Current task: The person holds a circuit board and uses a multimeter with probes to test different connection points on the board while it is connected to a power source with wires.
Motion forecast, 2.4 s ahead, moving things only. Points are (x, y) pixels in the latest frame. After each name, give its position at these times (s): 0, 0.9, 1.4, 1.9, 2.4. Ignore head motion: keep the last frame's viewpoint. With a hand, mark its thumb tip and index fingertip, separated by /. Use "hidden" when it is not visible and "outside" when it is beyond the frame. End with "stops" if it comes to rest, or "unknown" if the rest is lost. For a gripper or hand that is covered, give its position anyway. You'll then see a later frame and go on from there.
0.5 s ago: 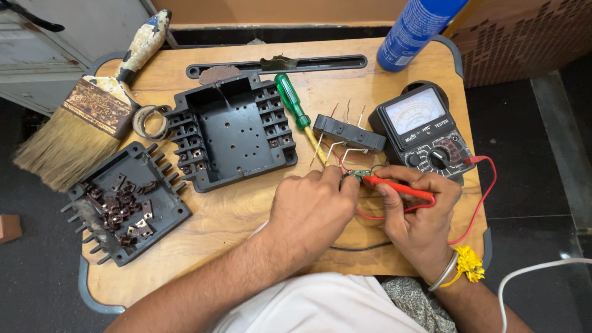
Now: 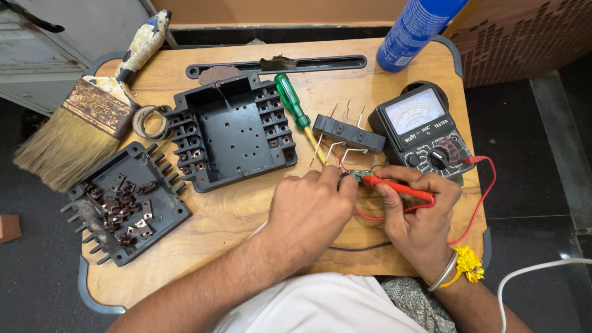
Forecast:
left hand: (335, 202)/(334, 193) (333, 199)/(319, 207) (333, 199)/(320, 208) (333, 199)/(320, 207) (334, 195)/(322, 199)

